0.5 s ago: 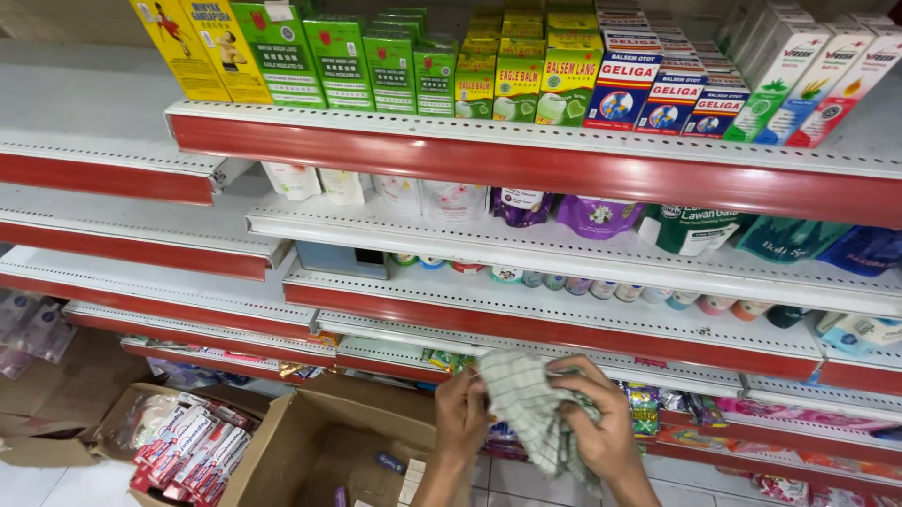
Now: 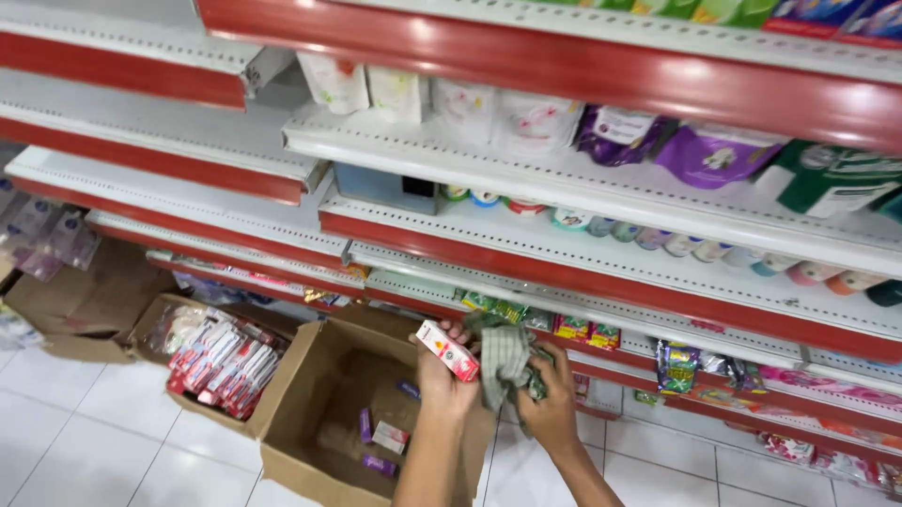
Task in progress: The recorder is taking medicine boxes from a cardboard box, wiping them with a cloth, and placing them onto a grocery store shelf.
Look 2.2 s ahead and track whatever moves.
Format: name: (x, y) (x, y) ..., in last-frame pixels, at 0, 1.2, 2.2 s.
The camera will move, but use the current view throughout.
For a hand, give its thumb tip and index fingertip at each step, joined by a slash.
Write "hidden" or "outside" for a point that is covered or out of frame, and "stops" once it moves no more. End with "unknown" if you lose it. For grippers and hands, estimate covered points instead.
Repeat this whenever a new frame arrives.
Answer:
small white and red box: (447, 351) (826, 319) outside
left hand: (415, 327)/(448, 326) (763, 349)/(784, 294) outside
right hand: (518, 390)/(521, 366) (786, 347)/(843, 343) outside

